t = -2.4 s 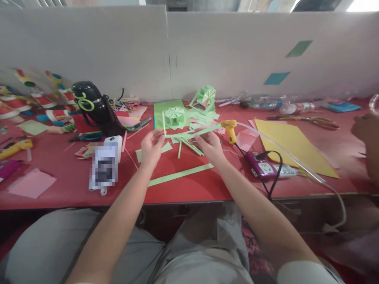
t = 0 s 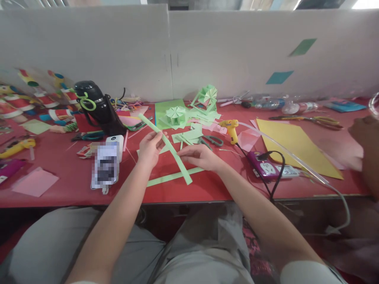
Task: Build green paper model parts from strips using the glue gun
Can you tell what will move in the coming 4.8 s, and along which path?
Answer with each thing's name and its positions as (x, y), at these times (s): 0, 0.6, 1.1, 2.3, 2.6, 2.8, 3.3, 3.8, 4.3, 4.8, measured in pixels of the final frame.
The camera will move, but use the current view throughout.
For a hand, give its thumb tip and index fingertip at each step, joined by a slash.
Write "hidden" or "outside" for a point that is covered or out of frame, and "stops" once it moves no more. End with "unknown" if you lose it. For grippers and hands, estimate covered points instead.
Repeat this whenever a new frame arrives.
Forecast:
creased light green paper strip: (169, 145) (173, 159) (178, 162) (179, 168) (180, 168) (180, 168) (181, 162) (182, 161) (182, 160) (176, 145)
left hand: (164, 133)/(161, 133) (179, 148)/(179, 142) (184, 148)/(186, 149) (186, 147)/(186, 146) (187, 147)/(186, 148) (187, 147)/(186, 151) (188, 148)/(188, 149) (185, 146)/(184, 142) (186, 147)/(186, 145) (177, 138)/(177, 137)
right hand: (183, 160)/(177, 156) (183, 148)/(182, 147) (185, 145)/(188, 151) (187, 146)/(182, 145) (185, 145)/(187, 149) (185, 145)/(188, 149) (189, 139)/(191, 144) (186, 147)/(183, 135) (188, 144)/(184, 136) (192, 136)/(193, 146)

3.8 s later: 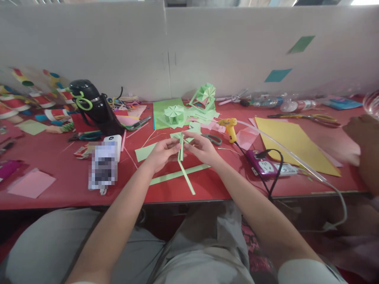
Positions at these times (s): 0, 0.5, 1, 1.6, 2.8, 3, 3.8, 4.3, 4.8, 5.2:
creased light green paper strip: (181, 160) (180, 159) (174, 144) (166, 135) (166, 133) (166, 134) (166, 134) (166, 133) (172, 134) (172, 139)
left hand: (183, 145)/(183, 141) (184, 146)/(184, 144) (176, 137)/(175, 136) (175, 137)/(171, 135) (174, 136)/(175, 136) (175, 136)/(177, 137) (172, 134)/(174, 134) (173, 136)/(174, 134) (174, 137)/(173, 135) (177, 143)/(176, 142)
right hand: (185, 146)/(181, 134) (186, 143)/(183, 135) (190, 135)/(191, 145) (188, 138)/(188, 145) (183, 143)/(188, 152) (184, 143)/(191, 150) (185, 143)/(192, 150) (184, 142)/(190, 150) (184, 146)/(187, 153) (188, 148)/(191, 155)

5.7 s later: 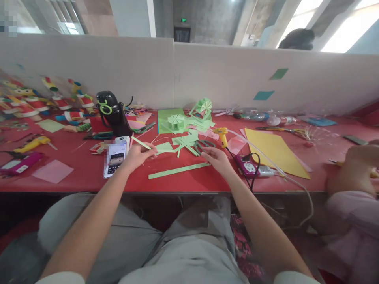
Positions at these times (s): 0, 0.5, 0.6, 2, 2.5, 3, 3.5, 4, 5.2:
creased light green paper strip: (144, 144) (151, 146) (149, 145) (152, 146) (152, 146) (152, 146) (152, 146) (152, 146) (179, 150)
long light green paper strip: (179, 170) (179, 170) (179, 170) (179, 170) (180, 170) (180, 168) (184, 138) (187, 136) (192, 150)
left hand: (159, 150)/(156, 149) (156, 151)/(152, 152) (154, 149)/(150, 152) (162, 169)/(165, 168) (161, 173)/(159, 175) (161, 171)/(160, 174) (169, 164)/(167, 165) (177, 164)/(175, 165) (179, 159)/(179, 153)
right hand: (202, 153)/(201, 149) (210, 152)/(209, 152) (210, 151)/(209, 152) (198, 160)/(204, 164) (201, 156)/(210, 164) (202, 154)/(213, 163) (212, 148)/(211, 149) (181, 160)/(185, 167) (188, 162)/(185, 158)

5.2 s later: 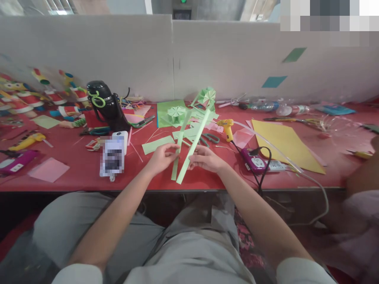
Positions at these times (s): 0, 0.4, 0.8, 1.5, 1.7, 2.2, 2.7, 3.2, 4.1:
creased light green paper strip: (179, 145) (187, 143) (191, 147) (194, 157) (195, 156) (192, 160) (191, 169) (192, 174) (193, 174)
long light green paper strip: (195, 145) (193, 143) (195, 146) (196, 155) (196, 155) (193, 159) (192, 167) (191, 175) (191, 175)
left hand: (180, 155)/(180, 148) (183, 160)/(186, 148) (185, 168)/(189, 150) (189, 176)/(192, 159) (189, 176)/(192, 158) (190, 166)/(187, 160) (191, 174)/(189, 167) (192, 137)/(192, 137) (189, 134)/(188, 135)
right hand: (190, 159)/(187, 154) (186, 156)/(185, 155) (190, 149)/(190, 141) (202, 138)/(214, 123) (201, 138)/(206, 132) (197, 143)/(200, 133) (204, 135)/(200, 135) (190, 142)/(193, 145) (190, 135)/(188, 131)

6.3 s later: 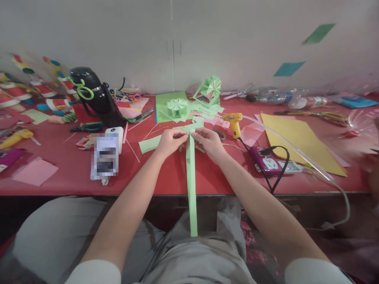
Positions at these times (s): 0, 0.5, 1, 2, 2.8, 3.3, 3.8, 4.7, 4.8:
creased light green paper strip: (189, 178) (191, 182) (189, 185) (203, 176) (198, 172) (192, 151) (184, 140) (185, 136) (185, 136)
long light green paper strip: (192, 183) (194, 182) (197, 185) (207, 172) (203, 168) (194, 149) (185, 140) (187, 137) (187, 137)
left hand: (190, 136)/(190, 137) (192, 136)/(191, 135) (195, 138)/(191, 138) (190, 132)/(183, 126) (179, 127)/(174, 122) (167, 120)/(160, 118) (158, 118)/(151, 119) (176, 128)/(172, 127) (177, 128)/(173, 127)
right hand: (191, 133)/(193, 133) (189, 137)/(192, 135) (192, 133)/(192, 136) (189, 125)/(192, 121) (180, 129)/(181, 128) (182, 140)/(185, 149) (188, 144)/(182, 134) (195, 144)/(184, 133) (195, 145)/(183, 133)

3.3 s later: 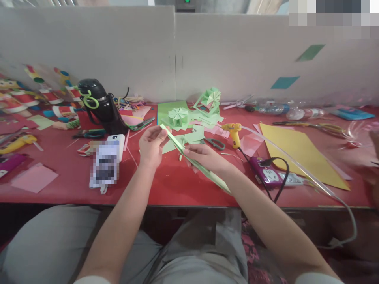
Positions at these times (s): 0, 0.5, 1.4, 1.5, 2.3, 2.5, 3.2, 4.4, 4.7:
creased light green paper strip: (192, 161) (184, 149) (186, 145) (186, 145) (180, 141) (180, 142) (180, 144) (183, 150) (182, 146)
long light green paper strip: (194, 159) (186, 150) (187, 146) (187, 146) (181, 142) (181, 143) (181, 146) (188, 152) (187, 147)
left hand: (168, 130)/(161, 128) (159, 127)/(153, 128) (177, 137)/(173, 136) (178, 137)/(174, 136) (180, 139)/(177, 136) (180, 139)/(177, 137) (186, 145)/(183, 142) (178, 142)/(176, 140) (177, 139)/(175, 138)
right hand: (182, 150)/(185, 158) (188, 153)/(182, 143) (195, 153)/(185, 142) (196, 155)/(184, 142) (190, 152)/(179, 142) (190, 152)/(180, 143) (194, 155)/(181, 151) (198, 157)/(189, 151) (194, 153)/(186, 150)

